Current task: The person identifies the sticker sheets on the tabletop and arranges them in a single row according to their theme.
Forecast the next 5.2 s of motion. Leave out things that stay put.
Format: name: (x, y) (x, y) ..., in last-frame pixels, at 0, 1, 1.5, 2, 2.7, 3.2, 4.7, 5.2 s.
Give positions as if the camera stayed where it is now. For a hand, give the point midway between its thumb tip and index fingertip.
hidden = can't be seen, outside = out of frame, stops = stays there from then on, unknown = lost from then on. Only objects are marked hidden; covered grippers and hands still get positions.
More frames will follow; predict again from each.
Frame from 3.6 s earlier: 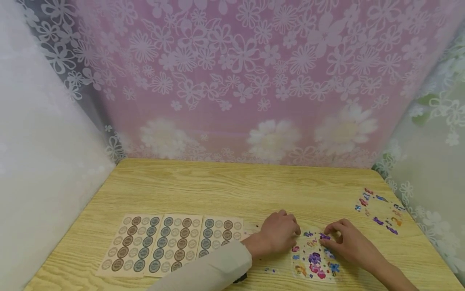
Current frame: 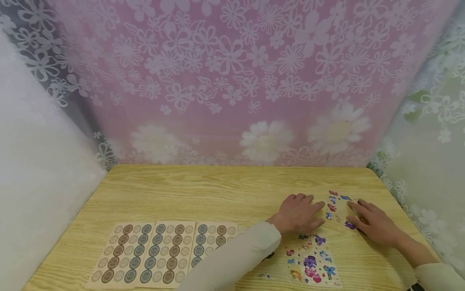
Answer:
clear pony sticker sheet with empty center: (343, 211) (347, 212) (348, 212) (348, 213) (349, 215) (351, 216) (364, 233) (363, 250)
left hand: (329, 212) (334, 194) (338, 193) (341, 198) (341, 203) (341, 203) (344, 211) (343, 227)
right hand: (353, 210) (370, 202) (367, 203) (365, 204) (364, 208) (364, 207) (371, 211) (372, 225)

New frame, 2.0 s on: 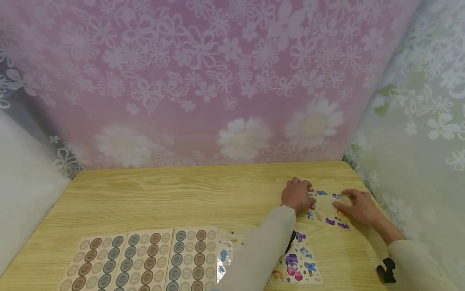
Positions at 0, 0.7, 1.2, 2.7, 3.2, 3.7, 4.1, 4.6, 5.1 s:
clear pony sticker sheet with empty center: (326, 208) (327, 209) (329, 210) (342, 227) (341, 243) (342, 251) stops
left hand: (319, 193) (319, 198) (319, 198) (323, 206) (322, 222) (320, 229) stops
right hand: (341, 197) (341, 201) (341, 200) (347, 204) (348, 218) (347, 227) stops

